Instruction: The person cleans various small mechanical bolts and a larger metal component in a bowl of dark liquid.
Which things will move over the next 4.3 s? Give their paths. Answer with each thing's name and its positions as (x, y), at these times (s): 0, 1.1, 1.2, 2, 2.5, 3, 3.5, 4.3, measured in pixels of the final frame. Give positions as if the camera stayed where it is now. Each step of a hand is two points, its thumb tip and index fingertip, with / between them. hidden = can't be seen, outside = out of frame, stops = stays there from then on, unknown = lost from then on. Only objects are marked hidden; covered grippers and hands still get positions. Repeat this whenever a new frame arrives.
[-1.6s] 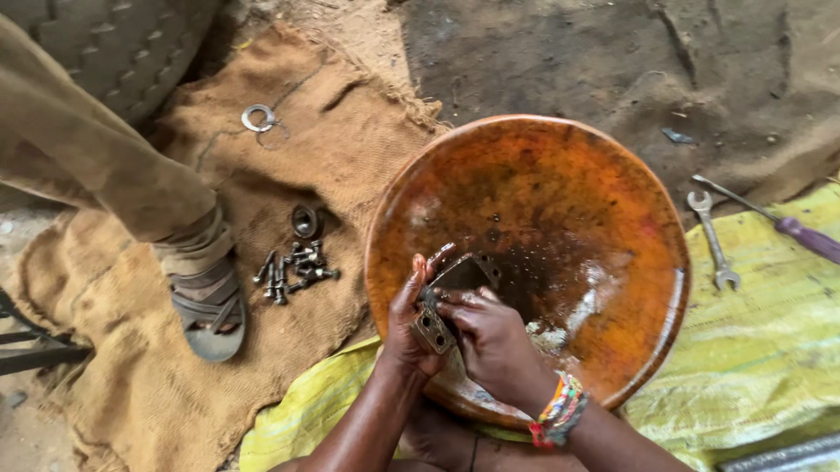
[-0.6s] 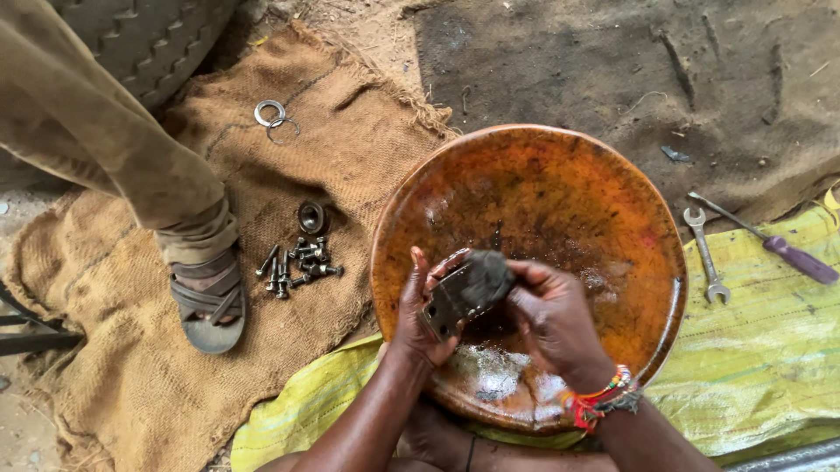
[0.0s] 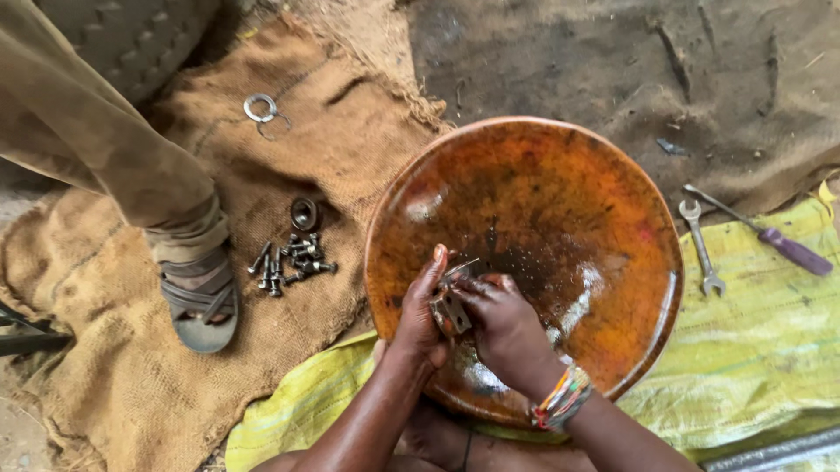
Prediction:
curved metal bracket with bolt holes: (454, 304) (465, 303) (463, 314) (476, 296) (436, 260) (436, 264) (471, 290) (453, 276)
small dark scrubbing rag: hidden hidden hidden (506, 260) (470, 287) (463, 292) (567, 258) (546, 254)
left hand: (436, 252)/(464, 259) (441, 257)/(473, 270) (444, 263)/(477, 272) (455, 258)/(484, 260) (408, 239)/(437, 232) (403, 239)/(430, 230) (440, 253)/(481, 254) (420, 244)/(443, 240)
right hand: (475, 315)/(452, 296) (470, 291)/(464, 282) (463, 309)/(452, 294) (523, 268)/(517, 255) (491, 322)/(460, 305) (496, 320)/(467, 301) (579, 239)/(562, 228) (538, 263)/(535, 256)

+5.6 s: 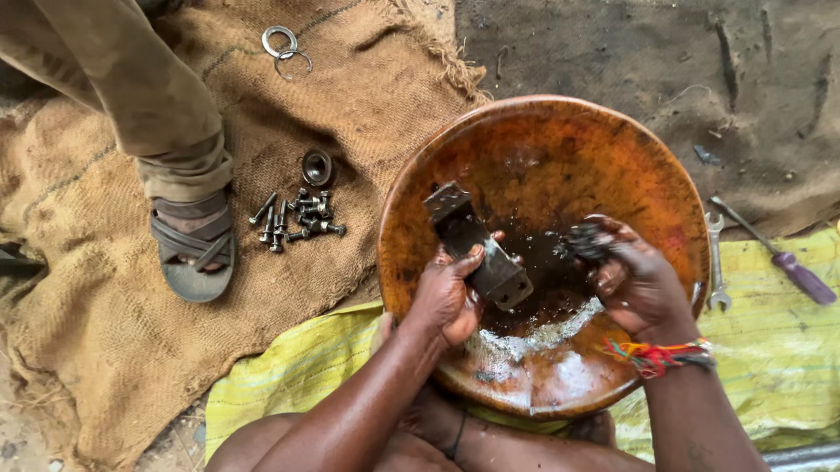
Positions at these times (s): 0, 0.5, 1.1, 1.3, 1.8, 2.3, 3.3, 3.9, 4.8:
curved metal bracket with bolt holes: (475, 249) (478, 263) (463, 247) (464, 255) (501, 276) (502, 271) (497, 265) (507, 275) (494, 285)
small dark scrubbing rag: (588, 243) (520, 265) (537, 272) (502, 271) (536, 272) hidden hidden hidden hidden
left hand: (478, 248)/(478, 230) (473, 252)/(451, 248) (460, 237)/(461, 229) (470, 247)/(468, 232) (493, 263)/(482, 234) (500, 267)/(486, 240) (473, 249)/(496, 235) (499, 263)/(513, 232) (492, 260)/(501, 230)
right hand: (606, 235)/(590, 220) (513, 260)/(499, 263) (522, 269)/(515, 256) (498, 272)/(495, 257) (551, 259)/(539, 256) (529, 263)/(513, 255) (499, 294)/(493, 252) (507, 283)/(493, 269) (505, 286)/(497, 260)

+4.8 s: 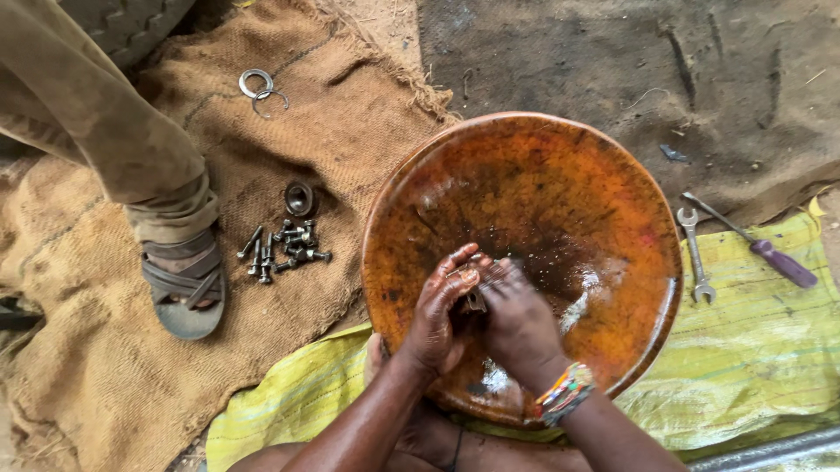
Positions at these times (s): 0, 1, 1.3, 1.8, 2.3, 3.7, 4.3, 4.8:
curved metal bracket with bolt holes: (472, 300) (491, 275) (504, 272) (494, 283) (497, 284) (498, 273) (497, 279) (505, 303)
small dark scrubbing rag: hidden (520, 266) (514, 268) (506, 270) (524, 277) (545, 246) (549, 258) (536, 264)
left hand: (467, 276)/(477, 246) (497, 278)/(506, 285) (511, 299)/(485, 273) (500, 315)/(500, 295) (497, 317)/(501, 305) (507, 290)/(509, 277) (482, 309)/(491, 284) (465, 338)/(500, 302)
right hand: (485, 300)/(475, 275) (512, 278)/(509, 254) (529, 260)/(526, 229) (514, 286)/(504, 274) (515, 288)/(507, 275) (544, 260)/(544, 250) (550, 263)/(549, 253) (548, 252)/(545, 244)

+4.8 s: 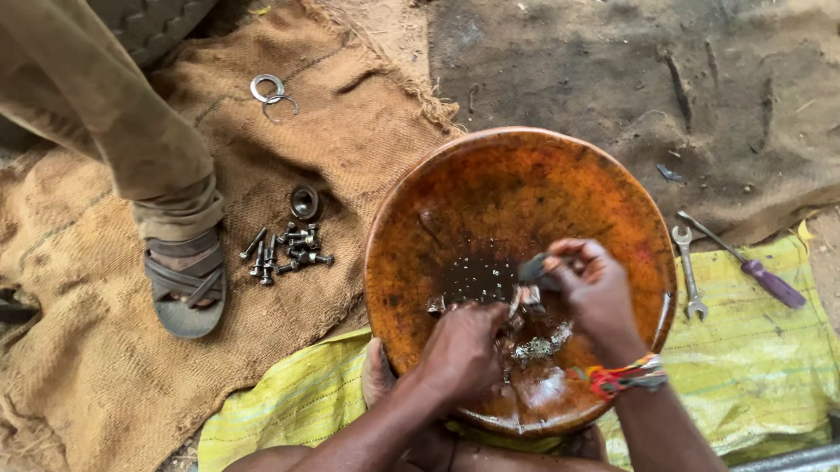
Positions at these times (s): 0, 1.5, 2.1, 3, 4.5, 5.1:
curved metal bracket with bolt holes: (505, 309) (490, 274) (497, 284) (487, 280) (434, 261) (453, 269)
small dark scrubbing rag: (537, 271) (531, 268) (544, 264) (577, 278) (485, 293) (498, 307)
left hand: (465, 343)/(500, 308) (499, 294)/(494, 283) (501, 302)/(463, 280) (489, 289)/(490, 274) (398, 236)/(417, 231) (426, 252)/(447, 246)
right hand: (549, 261)/(547, 252) (532, 272)/(537, 245) (548, 273)/(540, 258) (558, 279)/(557, 262) (488, 308)/(488, 283) (487, 313)/(496, 303)

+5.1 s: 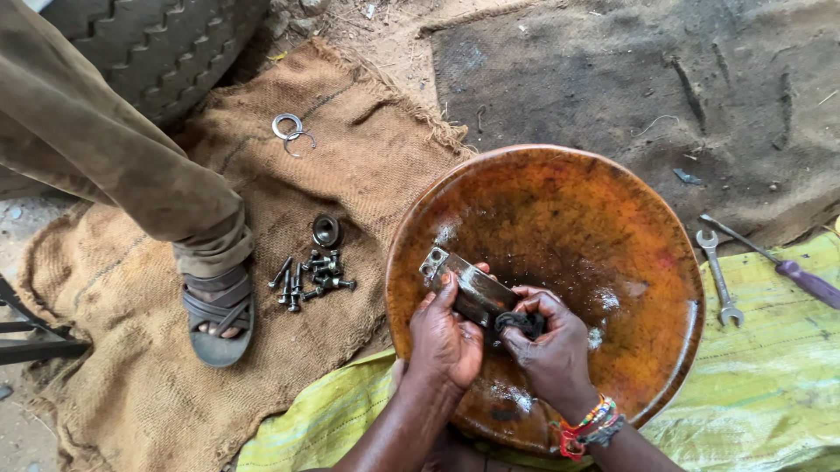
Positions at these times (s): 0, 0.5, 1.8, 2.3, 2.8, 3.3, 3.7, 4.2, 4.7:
curved metal bracket with bolt holes: (472, 288) (471, 288) (459, 286) (459, 297) (456, 293) (457, 287) (455, 286) (460, 296) (472, 302)
small dark scrubbing rag: (520, 324) (527, 309) (528, 325) (501, 340) (499, 342) (509, 303) (480, 339) (519, 326) (542, 314)
left hand: (444, 273)/(465, 266) (452, 274)/(466, 263) (416, 270)/(440, 257) (424, 279)/(444, 270) (424, 274)/(448, 265) (417, 268)/(445, 258) (412, 269)/(443, 259) (414, 258)/(441, 265) (429, 268)/(470, 259)
right hand: (510, 330)/(517, 320) (517, 313)/(518, 303) (524, 334)/(517, 318) (494, 360)/(492, 336) (496, 356)/(494, 338) (508, 324)/(508, 304) (484, 362)/(480, 350) (541, 304)/(517, 296) (537, 317)/(521, 306)

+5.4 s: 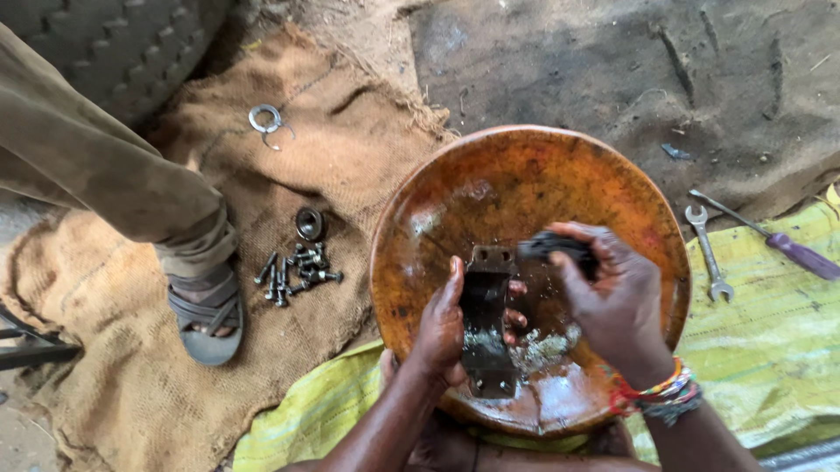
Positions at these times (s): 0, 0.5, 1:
curved metal bracket with bolt holes: (487, 319) (491, 324) (459, 299)
small dark scrubbing rag: (556, 250) (532, 268) (488, 291)
left hand: (451, 261)/(503, 269) (455, 263)/(518, 279) (414, 246)/(466, 255)
right hand: (557, 260)/(554, 237) (544, 272)/(538, 255) (497, 306)/(494, 292)

